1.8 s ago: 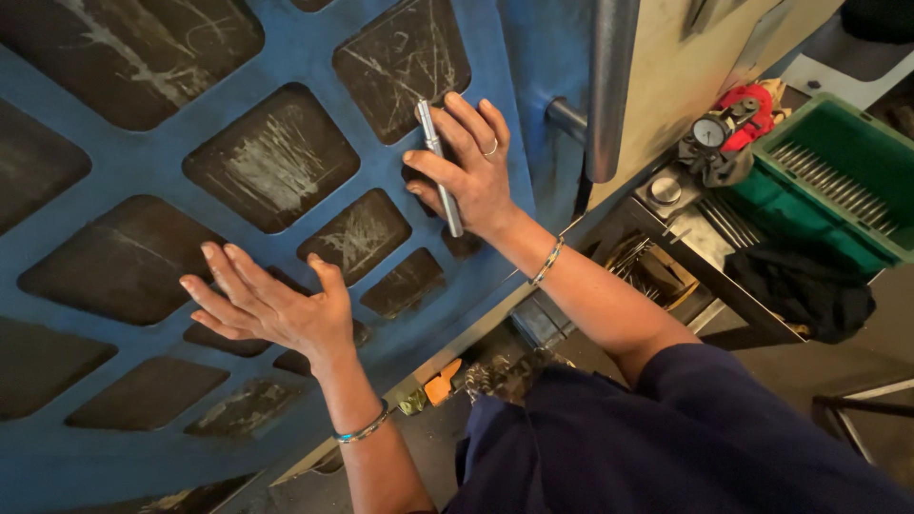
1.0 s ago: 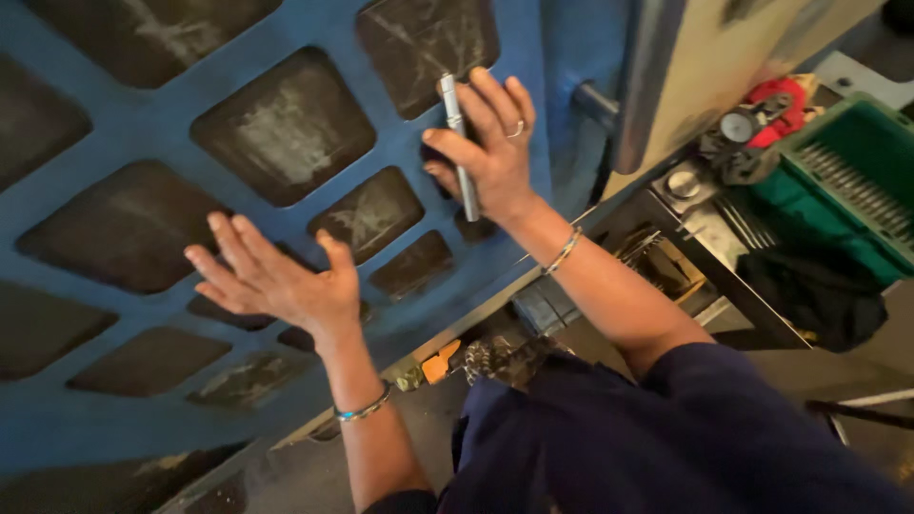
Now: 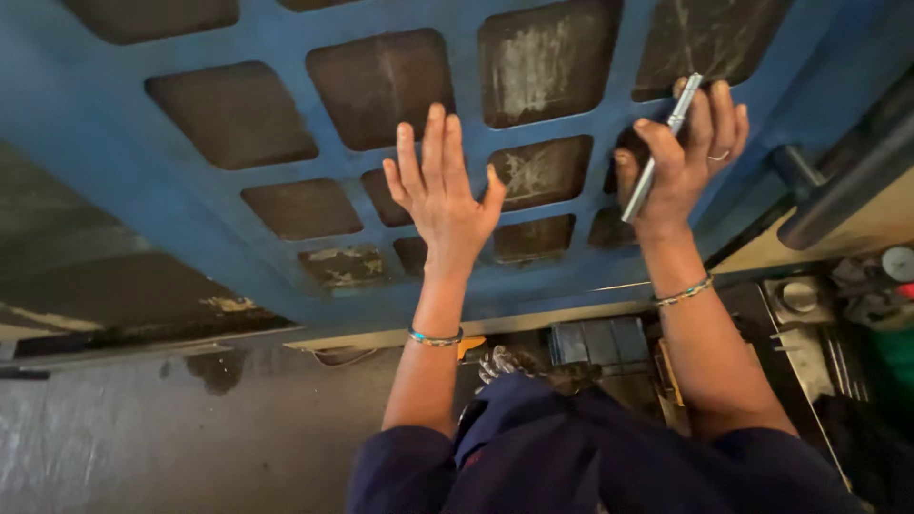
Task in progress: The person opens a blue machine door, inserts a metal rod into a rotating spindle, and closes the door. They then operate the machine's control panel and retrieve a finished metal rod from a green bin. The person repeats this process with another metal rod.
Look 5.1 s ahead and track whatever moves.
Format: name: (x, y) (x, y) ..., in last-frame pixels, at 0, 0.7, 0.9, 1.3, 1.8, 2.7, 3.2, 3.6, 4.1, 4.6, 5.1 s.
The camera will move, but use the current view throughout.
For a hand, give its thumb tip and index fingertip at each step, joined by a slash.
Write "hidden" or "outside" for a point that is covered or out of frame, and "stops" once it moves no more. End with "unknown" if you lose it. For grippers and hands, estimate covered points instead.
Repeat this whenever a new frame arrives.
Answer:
left hand: (486, 160)/(449, 119) (483, 166)/(445, 125) (513, 153)/(490, 105) (509, 138)/(523, 92) (515, 140)/(520, 93) (487, 153)/(514, 112) (486, 155)/(508, 117) (485, 157)/(507, 118) (490, 155)/(507, 117) (494, 152)/(507, 115) (500, 155)/(519, 115)

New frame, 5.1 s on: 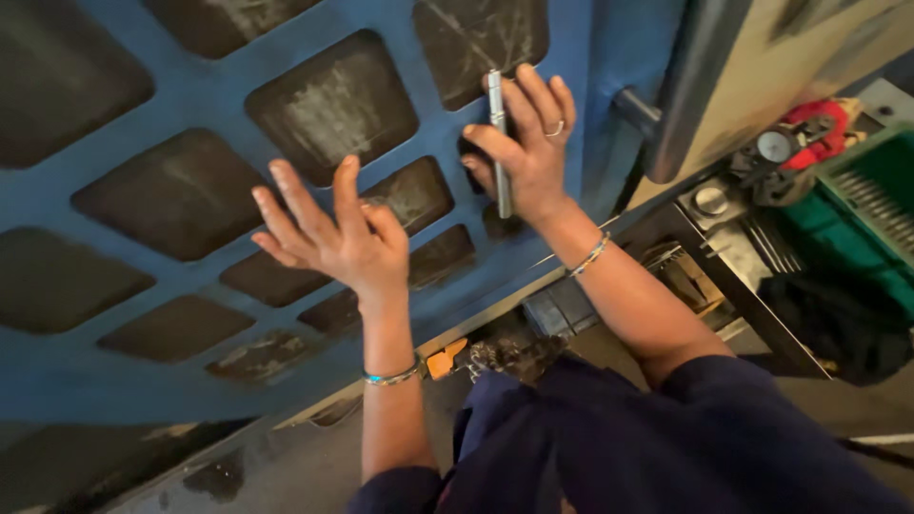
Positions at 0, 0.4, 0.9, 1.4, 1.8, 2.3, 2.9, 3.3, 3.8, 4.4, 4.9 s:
right hand: (461, 154)/(473, 129) (460, 154)/(472, 131) (459, 159)/(474, 129) (458, 161)/(474, 129) (457, 160)/(474, 130) (457, 160)/(474, 131) (457, 175)/(473, 129) (456, 171)/(475, 127) stops

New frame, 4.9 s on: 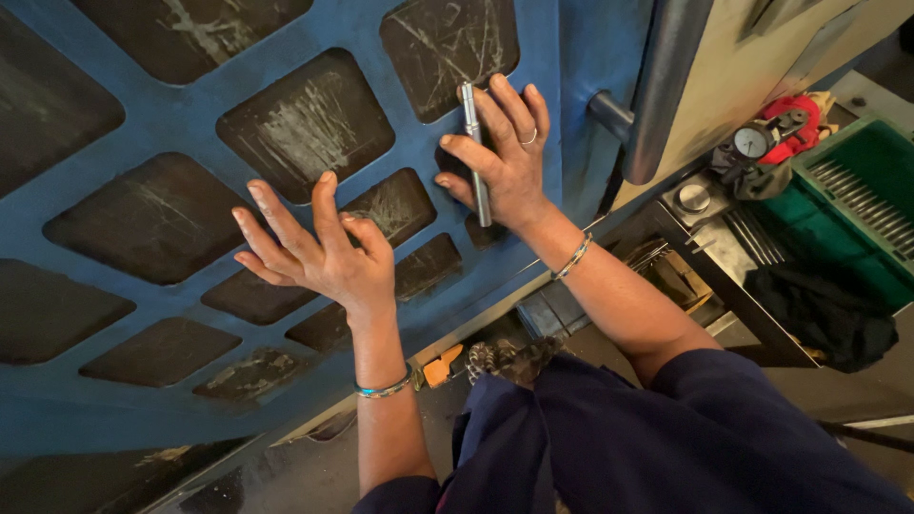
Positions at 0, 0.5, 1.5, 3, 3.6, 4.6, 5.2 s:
blue sliding machine door: (306, 126) (306, 126) (306, 126) (306, 126) (306, 126) (322, 190) (288, 253)
steel rod: (476, 154) (474, 155) (478, 153) (609, 163) (635, 198) (624, 227) (551, 266)
left hand: (333, 217)/(330, 175) (332, 217)/(329, 175) (335, 208)/(328, 173) (478, 161)/(431, 124) (680, 34)/outside (700, 58)/outside (562, 94)/(549, 99)
right hand: (434, 176)/(450, 141) (432, 175)/(448, 140) (437, 173)/(451, 139) (574, 192)/(578, 140) (599, 216)/(603, 187) (588, 225)/(593, 209) (530, 285)/(512, 257)

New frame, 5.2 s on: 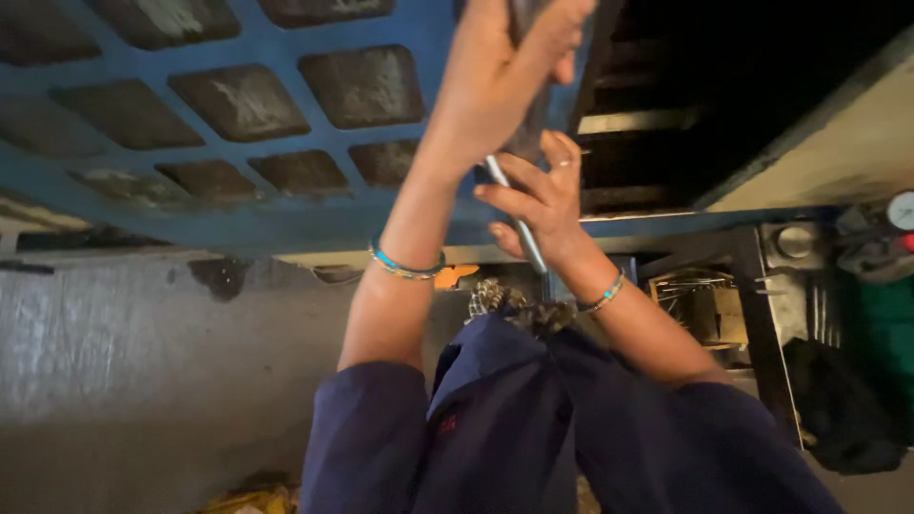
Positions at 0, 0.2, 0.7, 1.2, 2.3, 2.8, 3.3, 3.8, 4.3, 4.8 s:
blue sliding machine door: (214, 71) (164, 88) (53, 85) (65, 67) (117, 157) stops
steel rod: (516, 214) (462, 212) (347, 222) (349, 218) (563, 32) (579, 41) (593, 14) outside outside outside
steel rod: hidden hidden hidden hidden outside outside outside (445, 55) (414, 74) (407, 83)
left hand: (578, 8)/(572, 12) (475, 18)/(476, 38) (273, 57)/outside (263, 74)/(156, 29) (502, 15)/outside outside outside (449, 62)/(442, 42) (416, 87)/(409, 67) (408, 107)/(405, 81)
right hand: (485, 223)/(480, 188) (437, 225)/(424, 196) (323, 230)/(300, 210) (321, 219)/(298, 204) (564, 33)/(551, 21) (598, 29)/(589, 33) outside outside outside outside

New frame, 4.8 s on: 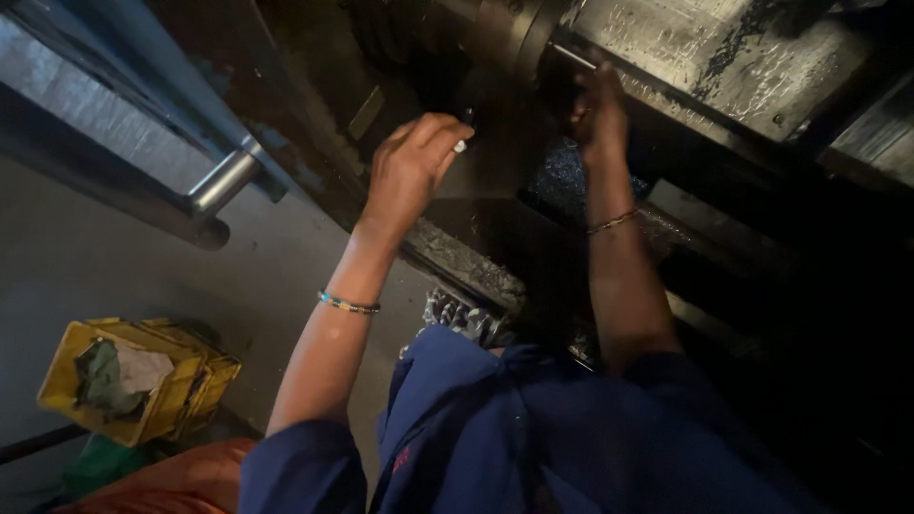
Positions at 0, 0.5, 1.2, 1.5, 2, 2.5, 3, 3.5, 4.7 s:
blue sliding machine door: (114, 71) (114, 71) (114, 71) (114, 71) (114, 71) (114, 71) (114, 71) (114, 71) outside
steel rod: (574, 57) (569, 54) (574, 62) (573, 60) (574, 62) (573, 60) (568, 49) (568, 33) (540, 42)
steel rod: (463, 138) (472, 136) (474, 137) (475, 133) (474, 136) (471, 136) (465, 137) (470, 134) (195, 125)
left hand: (454, 153)/(464, 132) (463, 155)/(475, 133) (466, 156)/(476, 135) (464, 156)/(476, 132) (465, 157)/(476, 135) (463, 155)/(473, 134) (458, 154)/(470, 133) (463, 149)/(475, 124) (221, 128)/(227, 112)
right hand: (612, 59)/(596, 47) (599, 67)/(584, 44) (600, 74)/(586, 56) (595, 74)/(571, 81) (602, 73)/(589, 52) (604, 70)/(587, 51) (591, 56)/(583, 63) (592, 44)/(586, 60) (250, 148)/(254, 87)

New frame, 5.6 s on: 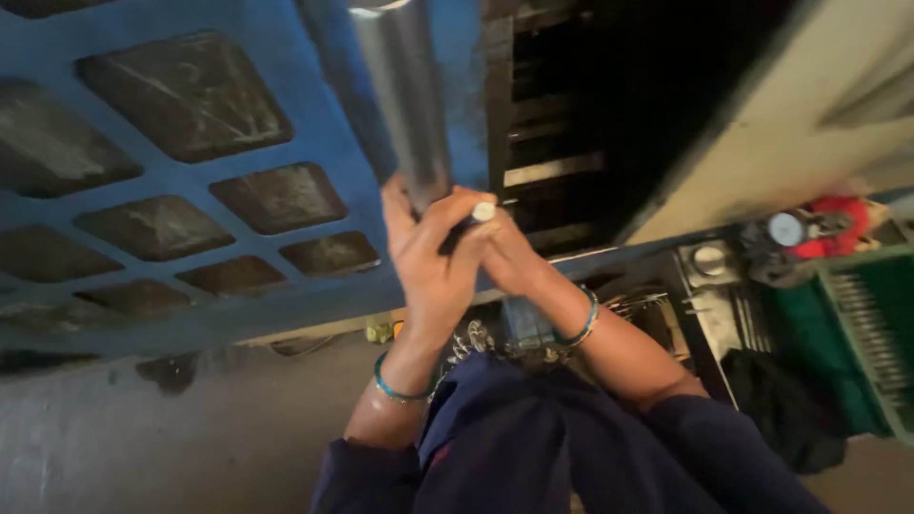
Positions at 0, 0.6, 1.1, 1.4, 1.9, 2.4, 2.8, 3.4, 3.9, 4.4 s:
blue sliding machine door: (143, 171) (361, 140) (425, 178) stops
steel rod: (476, 217) (616, 150) (697, 197) (769, 188) (774, 187) (801, 203) (817, 253) (786, 315) (740, 289) (722, 278)
left hand: (489, 223)/(481, 197) (634, 149)/(633, 131) (702, 196)/(699, 178) (762, 194)/(783, 170) (776, 191)/(793, 169) (802, 206)/(823, 185) (812, 257)/(840, 236) (740, 304)/(760, 289) (696, 273)/(711, 259) (704, 279)/(719, 265)
right hand: (469, 233)/(443, 209) (578, 169)/(568, 152) (689, 192)/(677, 163) (849, 109)/(862, 77) (828, 140)/(828, 116) (835, 169)/(832, 146) (780, 277)/(788, 249) (754, 318)/(765, 307) (723, 287)/(734, 278) (709, 286)/(721, 283)

